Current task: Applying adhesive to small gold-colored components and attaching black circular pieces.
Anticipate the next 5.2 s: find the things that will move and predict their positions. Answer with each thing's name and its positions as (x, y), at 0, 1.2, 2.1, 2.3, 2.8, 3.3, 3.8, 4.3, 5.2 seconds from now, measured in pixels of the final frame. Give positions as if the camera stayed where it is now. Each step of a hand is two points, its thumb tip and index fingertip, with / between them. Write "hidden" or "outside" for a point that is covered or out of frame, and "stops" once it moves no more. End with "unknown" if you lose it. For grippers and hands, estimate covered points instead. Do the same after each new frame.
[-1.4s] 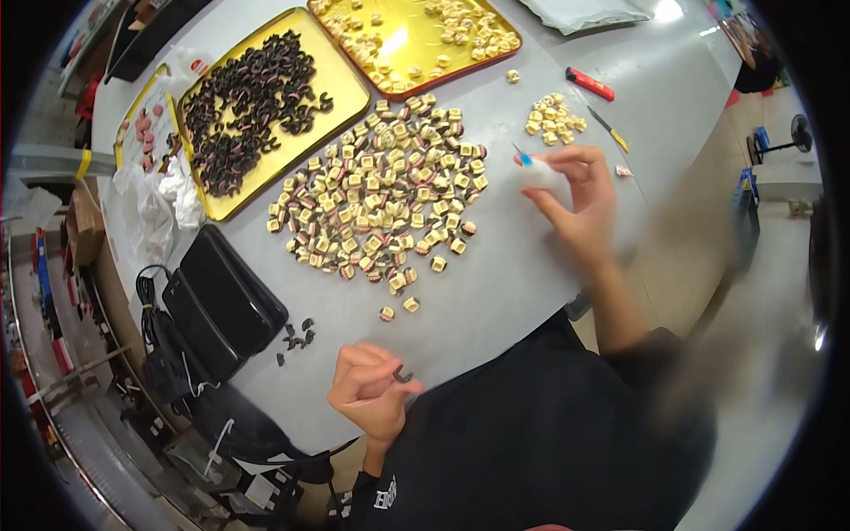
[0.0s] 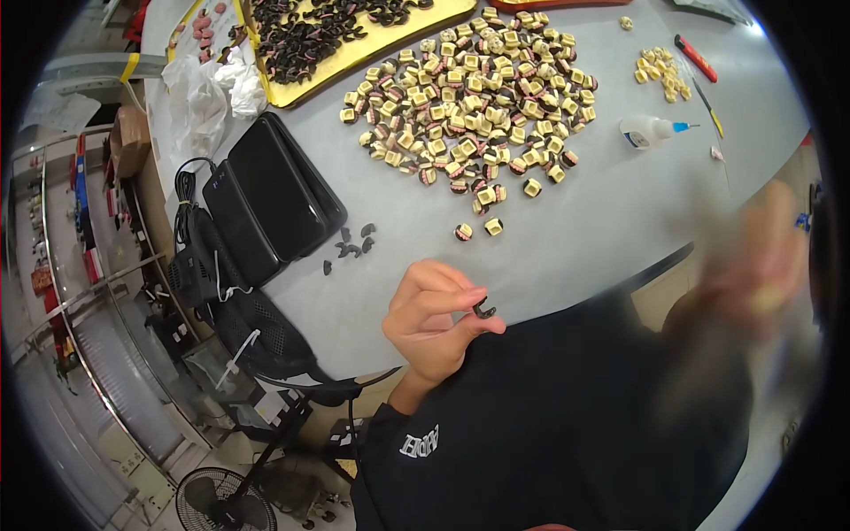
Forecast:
glue bottle with blue needle tip: (647, 130) (647, 130) (647, 130) (647, 130) (647, 130) (647, 130) (647, 130) (647, 130) (591, 183)
black curved piece: (482, 309) (500, 268) (502, 286) (506, 301) (508, 278) (510, 255) (511, 232) stops
small pale gold component: (766, 297) (512, 268) (507, 290) (511, 301) (510, 310) (511, 209) (508, 232) stops
black curved piece: (368, 246) (368, 246) (368, 246) (368, 246) (368, 246) (368, 246) (376, 263) (386, 284) (475, 288)
left hand: (510, 325)/(482, 295) (482, 307)/(447, 266) (499, 296)/(482, 271) (503, 293)/(496, 272) (502, 300)/(500, 285) (405, 280)/(381, 265) (376, 263)/(363, 251) (384, 287)/(374, 282) (473, 294)/(463, 269)
right hand: (744, 315)/(758, 283) (504, 269)/(466, 239) (506, 284)/(503, 216) (508, 292)/(514, 230) (505, 295)/(510, 246) (512, 236)/(516, 230) (647, 213)/(665, 208) (649, 142)/(656, 106) (615, 181)/(568, 142)

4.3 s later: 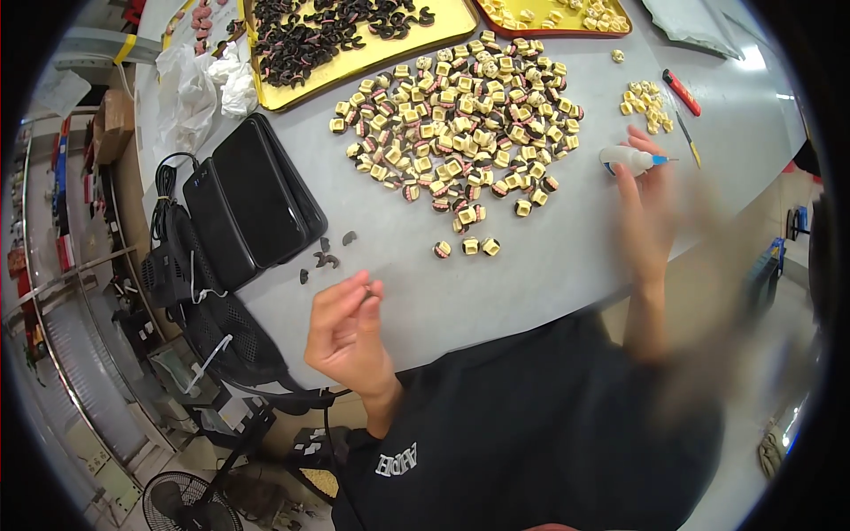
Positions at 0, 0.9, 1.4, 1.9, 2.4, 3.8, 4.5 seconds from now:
glue bottle with blue needle tip: (627, 161) (575, 204) (542, 231) (543, 231) (545, 232) (553, 245) (652, 150)
black curved piece: (367, 291) (455, 298) (456, 304) (461, 303) (460, 302) hidden (457, 301)
left hand: (369, 295)/(360, 289) (457, 306)/(448, 281) (463, 303)/(450, 282) (473, 307)/(459, 282) (472, 312)/(457, 280) unknown
right hand: (636, 167)/(645, 133) (605, 206)/(562, 164) (556, 235)/(529, 199) (542, 236)/(532, 201) (543, 236)/(533, 202) (556, 253)/(541, 208) (646, 154)/(672, 137)

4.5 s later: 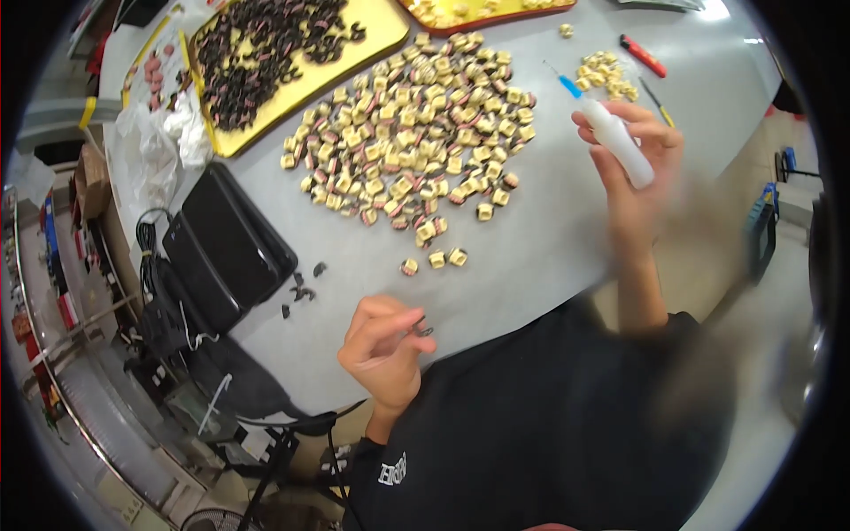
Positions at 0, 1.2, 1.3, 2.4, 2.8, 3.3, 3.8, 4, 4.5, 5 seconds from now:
glue bottle with blue needle tip: (614, 137) (580, 128) stops
black curved piece: (422, 329) (424, 334) (423, 334) (420, 337) (423, 332) (425, 325) (444, 326) (448, 313) (457, 278) (466, 240)
small pale gold component: hidden (625, 283) (625, 283) (430, 325) (431, 328) (435, 324) (451, 326) (447, 327) (428, 312) (475, 238)
left hand: (440, 330)/(417, 313) (432, 361)/(408, 343) (427, 362)/(401, 344) (424, 367)/(390, 348) (426, 358)/(394, 340) (431, 352)/(399, 331) (427, 342)/(409, 332) (420, 337)/(410, 337) (415, 341)/(389, 328) (317, 338)/(296, 324)
right hand: (603, 147)/(633, 121) (681, 269)/(695, 248) (626, 328)/(643, 309) (412, 350)/(391, 337) (410, 355)/(393, 342) (414, 350)/(397, 348) (424, 347)/(405, 346) (417, 351)/(400, 348) (404, 346)/(388, 350) (453, 294)/(437, 264)

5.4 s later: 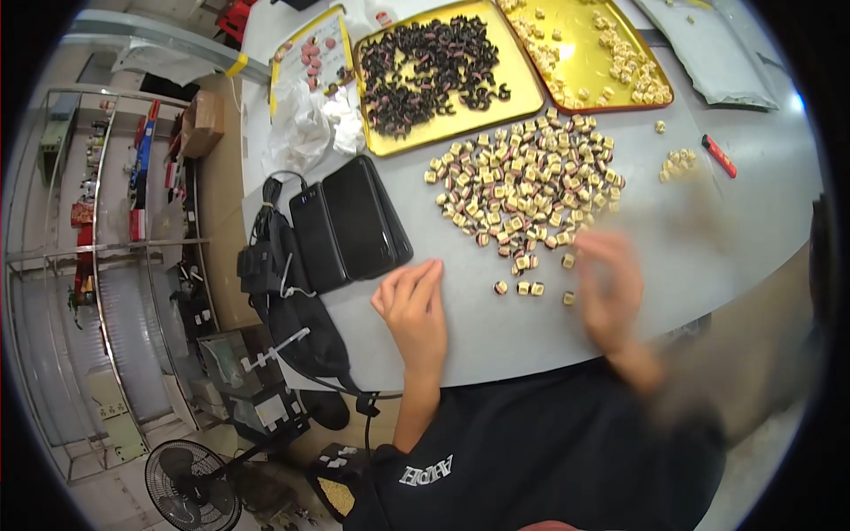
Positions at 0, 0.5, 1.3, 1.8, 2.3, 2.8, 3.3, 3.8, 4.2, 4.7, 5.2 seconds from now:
glue bottle with blue needle tip: (643, 206) (643, 206) (643, 206) (643, 206) (643, 206) (635, 284) (613, 288) (606, 306) (602, 309) (601, 310) (608, 309)
black curved piece: hidden hidden (502, 371) (528, 388) (498, 337) (506, 339) (513, 346) (520, 347) stops
left hand: (437, 278)/(435, 264) (446, 278)/(443, 267) (475, 451)/(484, 435) (518, 451)/(518, 446) (496, 355)/(484, 342) (504, 345)/(492, 332) (521, 348)/(509, 329) (528, 344)/(516, 324) unknown
right hand: (586, 260)/(584, 240) (593, 334)/(583, 319) (528, 459)/(529, 468) (528, 458)/(524, 467) (622, 254)/(644, 233) (600, 301)/(575, 267) (586, 289)/(565, 267) (579, 294)/(563, 277) stops

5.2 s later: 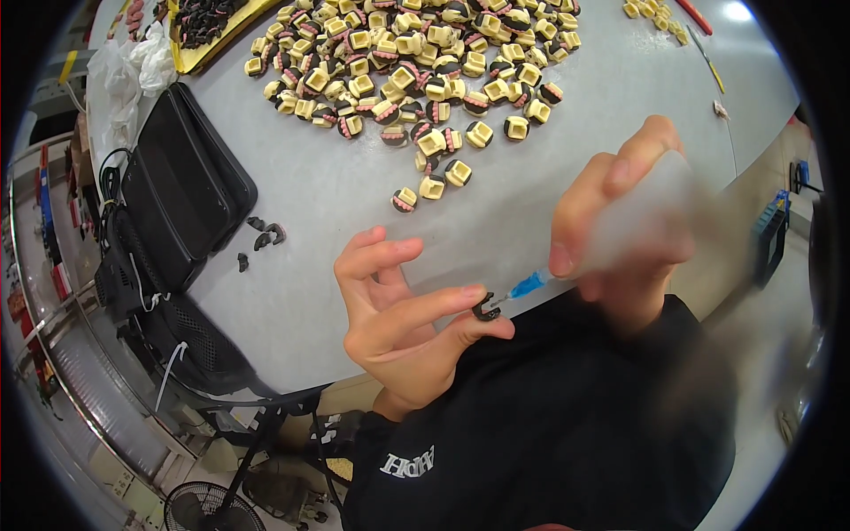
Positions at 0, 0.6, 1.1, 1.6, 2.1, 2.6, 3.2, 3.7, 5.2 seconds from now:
glue bottle with blue needle tip: (628, 219) (635, 201) (658, 116) (651, 111) stops
black curved piece: (485, 308) (479, 299) (466, 304) (469, 306) (468, 306) (479, 316) (499, 319) (514, 258) (491, 182)
small pale gold component: hidden hidden hidden (755, 68) hidden (496, 358) (504, 349) (527, 278) (493, 186)
left hand: (512, 328)/(477, 297) (513, 319)/(477, 290) (519, 379)/(478, 361) (539, 414)/(496, 394) (515, 397)/(473, 385) (496, 400)/(459, 387) (504, 382)/(475, 370) (470, 390)/(434, 351) (254, 357)/(224, 344)
right hand: (718, 248)/(605, 155) (712, 227)/(627, 141) (707, 152)/(734, 104) (760, 89)/(762, 68) unknown

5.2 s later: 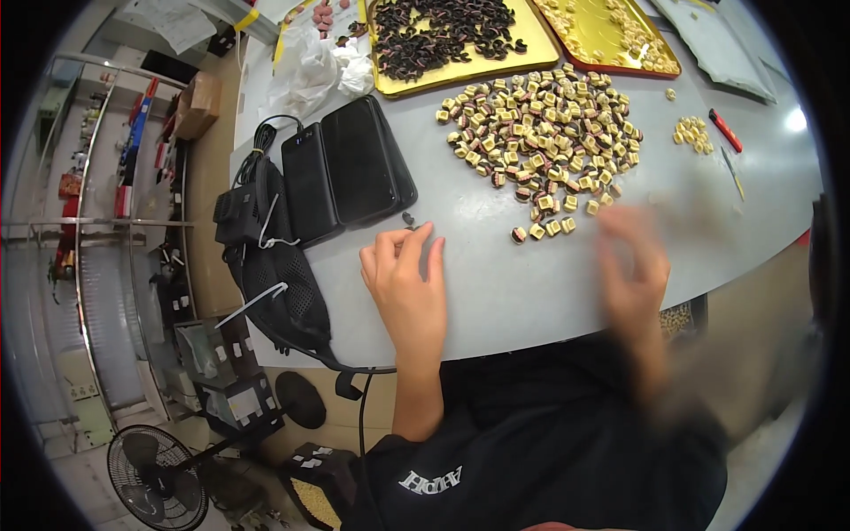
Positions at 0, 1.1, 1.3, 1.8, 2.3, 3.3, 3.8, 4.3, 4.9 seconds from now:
glue bottle with blue needle tip: (662, 193) (662, 193) (662, 193) (662, 193) (662, 193) (650, 206) (616, 242) (611, 263) (606, 266)
black curved piece: hidden (553, 274) (535, 287) (488, 337) (493, 328) (503, 308) (496, 287) (517, 270) hidden
left hand: (434, 245)/(425, 227) (556, 278)/(550, 277) (533, 288)/(526, 289) (464, 298)/(459, 284) (485, 310)/(483, 298) (507, 314)/(502, 297) (510, 306)/(474, 249) (526, 289)/(484, 227) unknown
right hand: (606, 237)/(607, 214) (721, 257)/(748, 242) (733, 238)/(767, 225) (673, 260)/(697, 247) (647, 267)/(655, 258) (644, 218)/(654, 184) (607, 235)/(597, 201) (601, 215)/(578, 207) (583, 218)/(572, 213)

